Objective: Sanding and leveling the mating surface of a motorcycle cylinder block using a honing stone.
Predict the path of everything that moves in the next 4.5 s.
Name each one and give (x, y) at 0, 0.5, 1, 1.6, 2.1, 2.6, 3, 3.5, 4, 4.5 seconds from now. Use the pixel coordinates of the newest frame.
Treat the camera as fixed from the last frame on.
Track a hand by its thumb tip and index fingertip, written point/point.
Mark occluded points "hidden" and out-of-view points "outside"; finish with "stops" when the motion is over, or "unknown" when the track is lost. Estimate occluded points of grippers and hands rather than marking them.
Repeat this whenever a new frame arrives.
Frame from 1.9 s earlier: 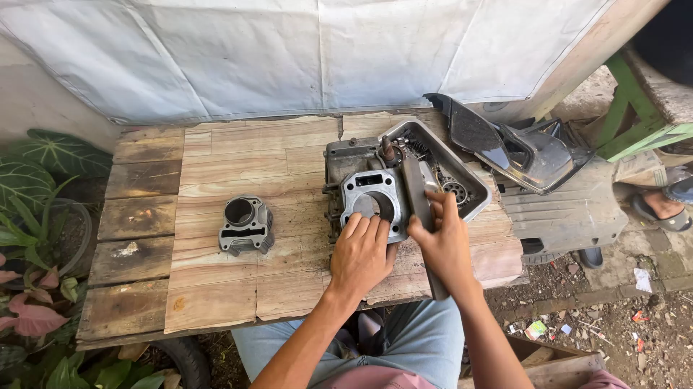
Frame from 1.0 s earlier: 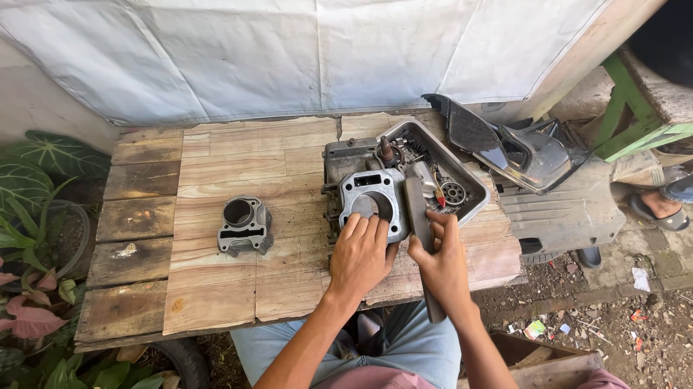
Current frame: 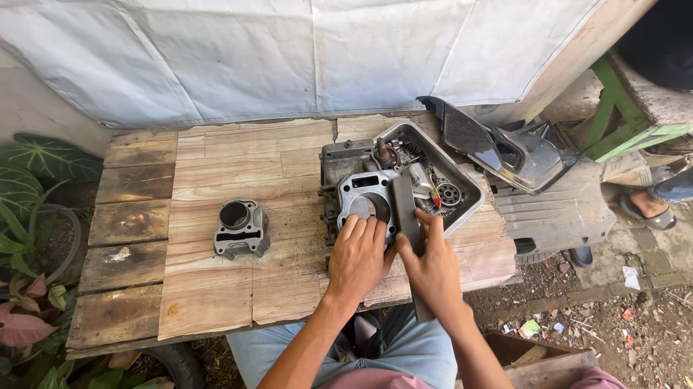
long dark gray honing stone: (413, 244) (416, 272) (413, 224) (412, 208) (418, 269) (419, 251) (416, 230) (417, 266) (415, 243) (414, 251)
right hand: (403, 240)/(418, 213) (405, 267)/(421, 241) (399, 215)/(414, 191) (395, 201)/(410, 176) (406, 263)/(422, 239) (408, 245)/(421, 218) (400, 224)/(415, 198) (403, 262)/(418, 236) (400, 239)/(415, 211) (404, 249)/(418, 221)

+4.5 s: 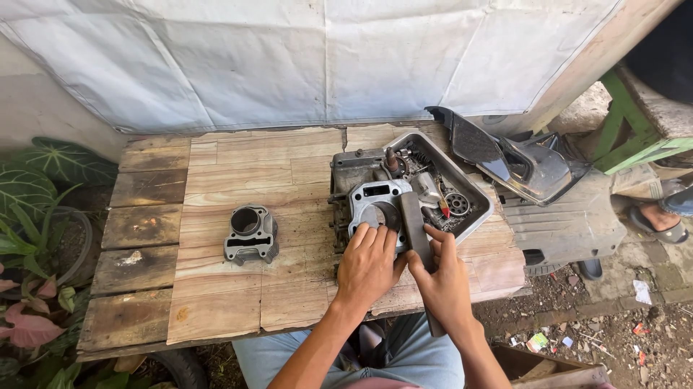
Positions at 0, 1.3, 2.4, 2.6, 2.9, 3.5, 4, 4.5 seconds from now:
long dark gray honing stone: (422, 260) (428, 245) (425, 249) (430, 244) (430, 248) (436, 245) (440, 237) (437, 233)
right hand: (412, 258)/(426, 230) (415, 238)/(428, 212) (412, 240)/(424, 214) (419, 237)/(431, 215) (416, 241)/(426, 215) (420, 240)/(436, 214) (429, 231)/(445, 205) (426, 226)/(438, 200)

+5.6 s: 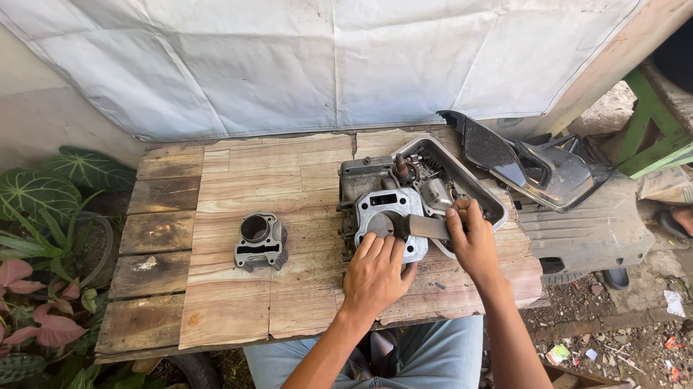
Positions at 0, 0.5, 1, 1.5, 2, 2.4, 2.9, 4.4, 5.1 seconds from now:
long dark gray honing stone: (442, 229) (456, 227) (458, 211) (449, 204) (444, 206) (435, 213) (432, 218) (445, 202) (442, 191)
right hand: (447, 212)/(450, 212) (459, 211)/(459, 211) (457, 192)/(455, 191) (448, 189)/(446, 188) (444, 188)/(442, 188) (434, 193)/(436, 190) (431, 198)/(436, 195) (432, 190)/(444, 183) (428, 178)/(435, 172)

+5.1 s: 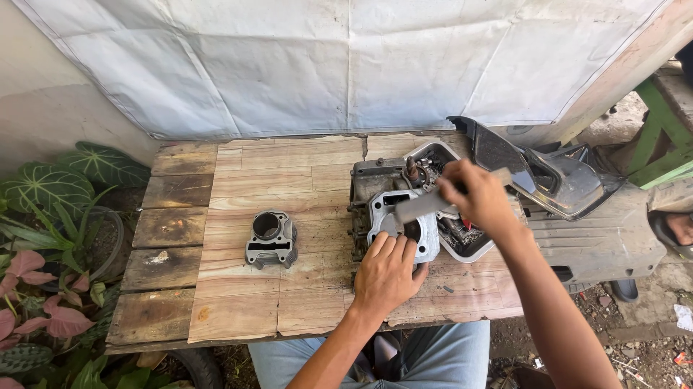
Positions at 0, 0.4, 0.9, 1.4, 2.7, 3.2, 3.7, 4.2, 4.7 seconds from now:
long dark gray honing stone: (452, 194) (463, 185) (462, 181) (453, 181) (439, 193) (451, 200) (446, 201) stops
right hand: (437, 181)/(444, 176) (450, 171)/(463, 163) (446, 169)/(458, 158) (436, 167)/(449, 157) (423, 180)/(433, 175) (436, 186)/(446, 179) (431, 188)/(441, 183) (437, 181)/(448, 183) (427, 183)/(442, 181)

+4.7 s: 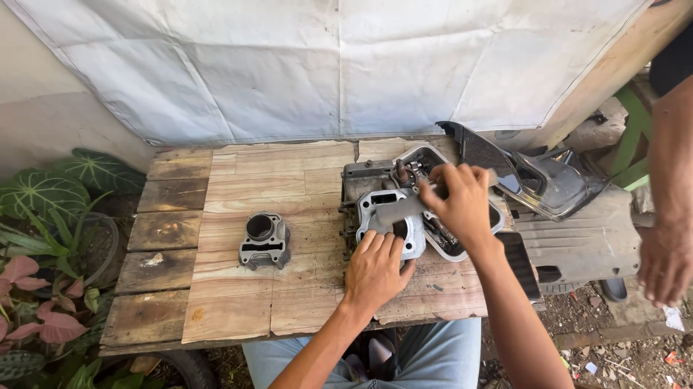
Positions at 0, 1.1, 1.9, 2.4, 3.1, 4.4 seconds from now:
long dark gray honing stone: (436, 196) (387, 169) (423, 174) (391, 206) (399, 229) (398, 205)
right hand: (419, 182)/(434, 180) (362, 169)/(377, 155) (398, 177)/(423, 156) (384, 222)/(376, 180) (393, 249)/(387, 203) (389, 218)/(380, 196)

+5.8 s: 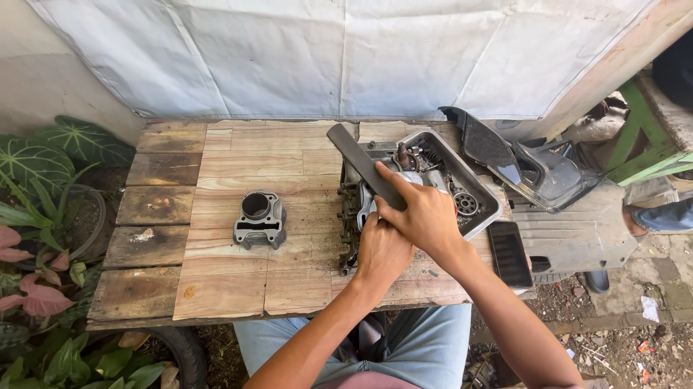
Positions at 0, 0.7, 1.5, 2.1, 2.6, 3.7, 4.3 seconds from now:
long dark gray honing stone: (378, 182) (375, 196) (394, 193) (407, 197) (402, 206) (393, 199) (392, 209)
left hand: (410, 230)/(399, 237) (402, 241)/(399, 226) (401, 239)/(402, 224) (387, 247)/(400, 228) (419, 259)/(399, 228) (394, 235)/(399, 216) (405, 237)/(401, 223)
right hand: (378, 205)/(379, 169) (372, 216)/(371, 183) (386, 206)/(387, 177) (401, 214)/(401, 183) (403, 226)/(396, 192) (390, 215)/(385, 181) (394, 230)/(386, 197)

